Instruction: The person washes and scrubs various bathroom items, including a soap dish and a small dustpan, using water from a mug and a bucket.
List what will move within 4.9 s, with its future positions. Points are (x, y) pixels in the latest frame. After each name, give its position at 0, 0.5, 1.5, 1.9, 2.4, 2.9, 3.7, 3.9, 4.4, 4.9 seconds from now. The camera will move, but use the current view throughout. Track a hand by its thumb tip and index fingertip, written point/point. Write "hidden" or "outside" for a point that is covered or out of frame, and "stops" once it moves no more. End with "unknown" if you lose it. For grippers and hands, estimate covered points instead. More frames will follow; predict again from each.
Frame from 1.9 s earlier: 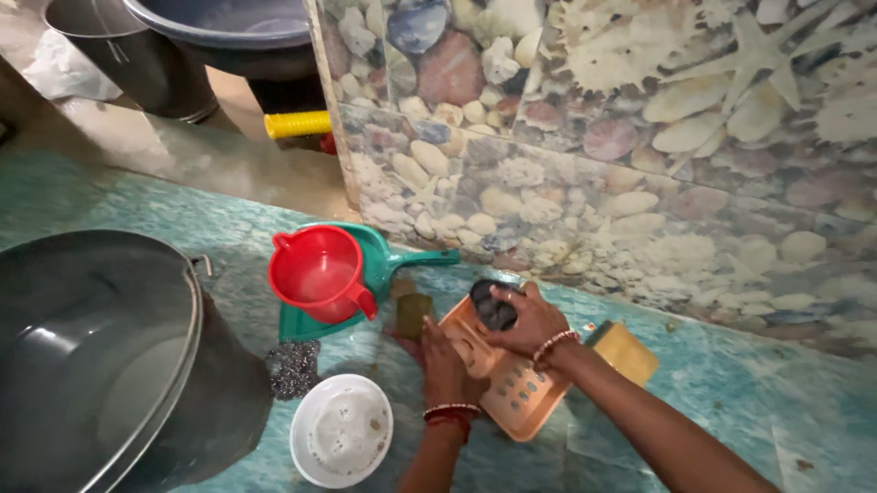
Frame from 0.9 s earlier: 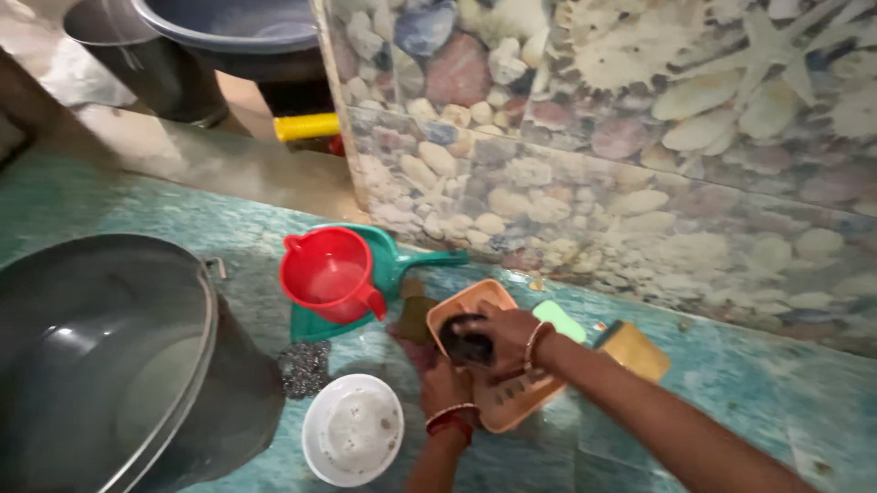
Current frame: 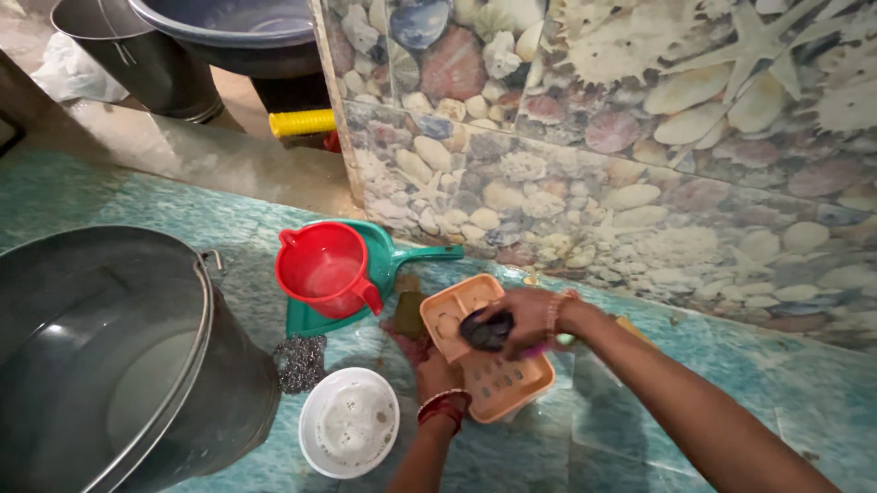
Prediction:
orange plastic soap dish: (486, 351) (475, 328) (478, 338) (477, 353) (473, 351) (473, 347) (477, 363) (485, 371) (475, 360) (477, 344)
black oval scrub brush: (489, 330) (486, 362) (517, 340) (509, 378) (467, 308) (465, 302) (483, 337) (458, 325) (440, 329) (482, 309)
left hand: (454, 372)/(449, 380) (454, 348)/(448, 357) (447, 347)/(444, 352) (454, 366)/(451, 362) (437, 356)/(438, 359) (443, 354)/(444, 356) (448, 390)/(445, 389) (457, 404)/(454, 397) (461, 396)/(453, 402) (430, 341)/(419, 335)
right hand: (506, 364)/(479, 322) (515, 407)/(479, 357) (541, 379)/(502, 337) (539, 405)/(511, 370) (470, 345)/(468, 298) (455, 335)/(471, 291) (494, 381)/(476, 329) (466, 371)/(442, 313) (460, 371)/(432, 317) (483, 347)/(476, 297)

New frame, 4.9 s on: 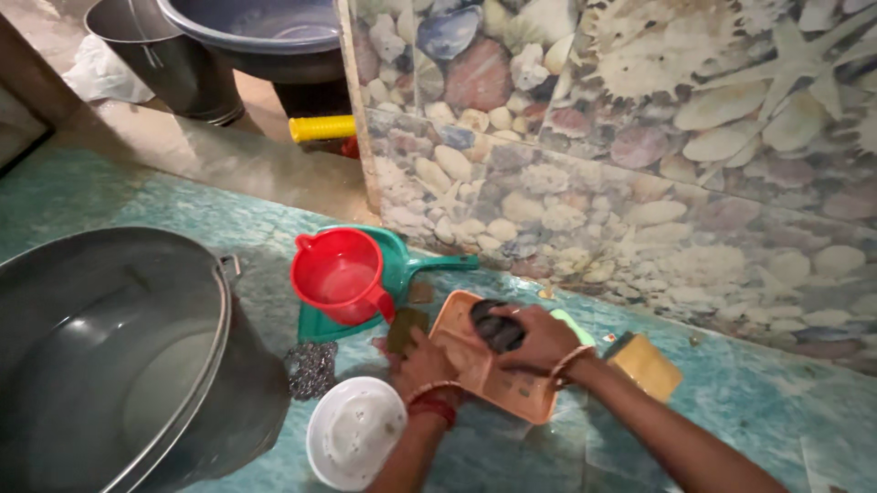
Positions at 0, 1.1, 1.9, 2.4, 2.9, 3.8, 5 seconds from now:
orange plastic soap dish: (493, 360) (496, 350) (488, 355) (489, 384) (497, 381) (467, 351) (394, 286)
black oval scrub brush: (499, 325) (533, 308) (468, 321) (525, 297) (493, 309) stops
red plastic mug: (340, 275) (340, 275) (340, 275) (340, 275) (338, 272) (522, 324) (492, 218)
left hand: (445, 355)/(434, 348) (443, 366)/(437, 367) (439, 369)/(431, 370) (428, 381)/(428, 381) (424, 368)/(415, 368) (405, 313)/(405, 309) (340, 244)/(345, 231)
right hand: (501, 366)/(493, 313) (512, 334)/(534, 293) (477, 357)/(449, 308) (532, 338)/(518, 281) (346, 329)/(347, 280) (518, 308)/(508, 312) (499, 227)/(488, 221)

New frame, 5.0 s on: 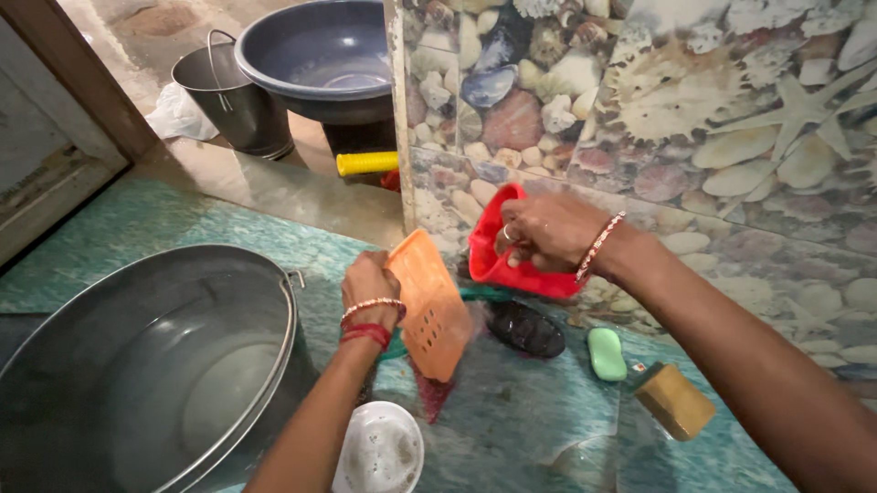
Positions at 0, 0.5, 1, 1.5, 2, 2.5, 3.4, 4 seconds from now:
orange plastic soap dish: (429, 307) (432, 288) (443, 306) (399, 299) (404, 300) (427, 306) (440, 292) (439, 286)
red plastic mug: (522, 248) (527, 211) (517, 239) (530, 223) (475, 234) (491, 202) (157, 374) (226, 364)
left hand: (384, 266)/(388, 255) (388, 279)/(396, 248) (404, 301)/(409, 287) (403, 297)/(401, 288) (430, 330)/(435, 320) (386, 269)/(369, 265) (398, 307)/(399, 304) (403, 313)/(400, 305)
right hand: (528, 257)/(519, 250) (528, 223)/(513, 203) (507, 260)/(488, 234) (517, 250)/(499, 228) (476, 266)/(457, 255) (484, 250)/(471, 235) (104, 321)/(148, 327) (164, 328)/(202, 329)

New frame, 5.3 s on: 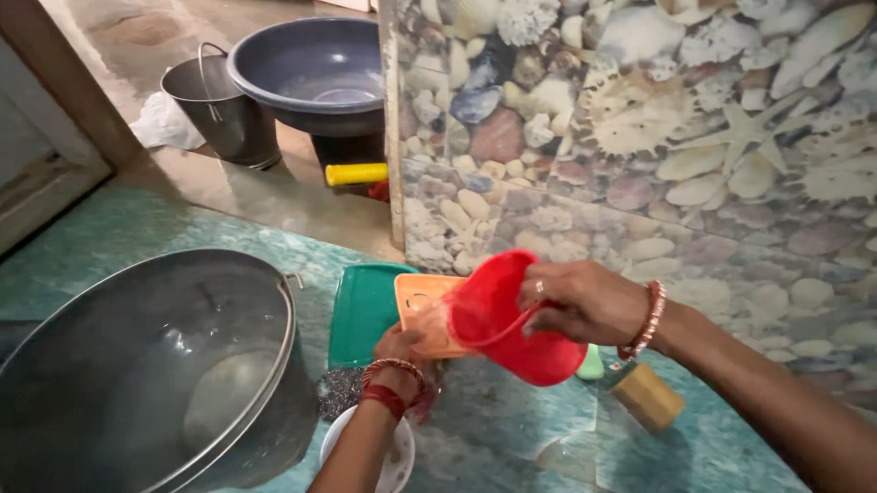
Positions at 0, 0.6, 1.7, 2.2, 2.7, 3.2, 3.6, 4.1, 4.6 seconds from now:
orange plastic soap dish: (438, 314) (486, 319) (513, 333) (531, 393) (524, 417) (554, 397) (563, 386) (549, 401) (566, 397)
red plastic mug: (515, 320) (645, 347) (677, 437) (753, 466) (728, 456) stops
light green soap bar: (591, 364) (591, 364) (591, 364) (591, 364) (577, 336) (581, 337) (607, 327) (598, 311) (603, 308)
left hand: (420, 330)/(421, 316) (440, 320)/(439, 297) (459, 335)/(460, 310) (474, 386)/(472, 371) (472, 416)/(466, 404) (498, 403)/(509, 371) (521, 411)/(538, 393) (531, 437)/(538, 424) (545, 433)/(552, 422)
right hand: (532, 327)/(534, 310) (646, 381)/(646, 368) (636, 412)/(615, 402) (727, 422)/(706, 420) (565, 354)/(584, 332) (562, 360)/(581, 331) (592, 328)/(593, 322) (578, 310)/(580, 290) (580, 302)/(581, 288)

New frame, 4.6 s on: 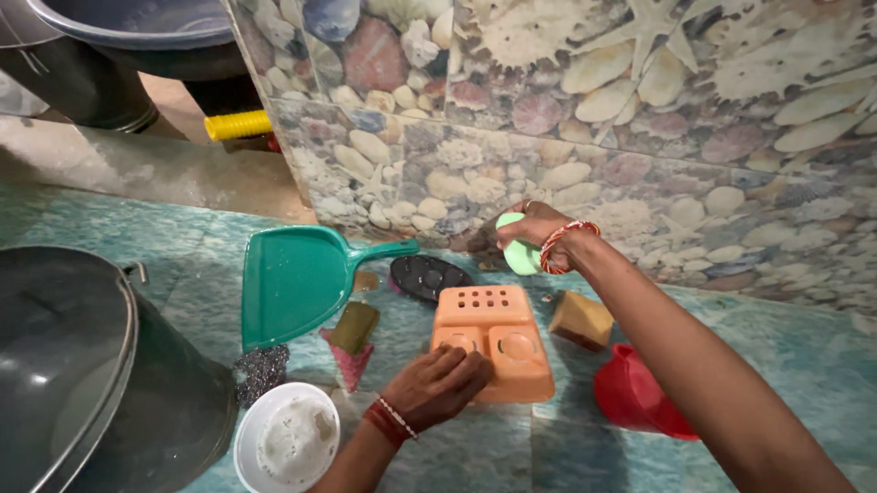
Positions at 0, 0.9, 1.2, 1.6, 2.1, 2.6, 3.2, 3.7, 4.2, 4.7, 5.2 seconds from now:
orange plastic soap dish: (491, 344) (478, 345) (457, 310) (465, 364) (466, 364) (463, 367) (461, 365) (447, 365) stops
light green soap bar: (518, 244) (529, 248) (530, 243) (462, 304) (436, 329) (420, 330) stops
yellow-brown soap block: (581, 320) (581, 320) (581, 320) (581, 320) (581, 320) (563, 313) (528, 318) (500, 298) (512, 295) (495, 284) (487, 288)
left hand: (472, 384)/(478, 372) (461, 376)/(474, 358) (409, 348)/(416, 312) (410, 352)/(408, 348) (403, 357)/(403, 347) (401, 355)/(401, 350) (394, 351)/(395, 347) (380, 354)/(381, 350) stops
right hand: (500, 240)/(503, 225) (513, 244)/(513, 228) (516, 242)/(516, 218) (452, 327)/(441, 287) (450, 331)/(436, 291) (571, 339)/(568, 292) (524, 334)/(516, 299) (497, 332)/(490, 285) (503, 304)/(504, 271) (494, 288)/(490, 261) (478, 318)/(490, 268)

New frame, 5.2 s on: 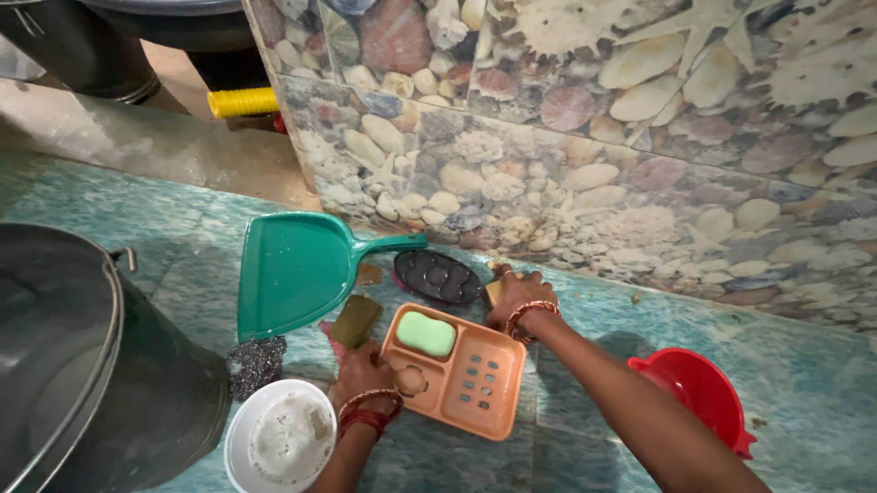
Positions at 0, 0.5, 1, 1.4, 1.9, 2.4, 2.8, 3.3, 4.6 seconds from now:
yellow-brown soap block: (502, 293) (527, 288) (519, 292) (525, 290) (492, 339) (476, 374) (480, 362) (485, 349) hidden
left hand: (384, 359)/(383, 354) (382, 358)/(382, 350) (383, 360)/(382, 351) (381, 362)/(383, 353) (382, 356)/(381, 351) (384, 362)/(383, 360) (311, 303)/(308, 292) (270, 328)/(266, 306) (271, 299)/(259, 279)
right hand: (488, 322)/(502, 270) (516, 279)/(519, 271) (502, 307)/(533, 277) (508, 310)/(530, 286) (492, 367)/(476, 314) (490, 403)/(466, 340) (357, 363)/(334, 342) (337, 351)/(338, 339) (340, 318)/(358, 305)

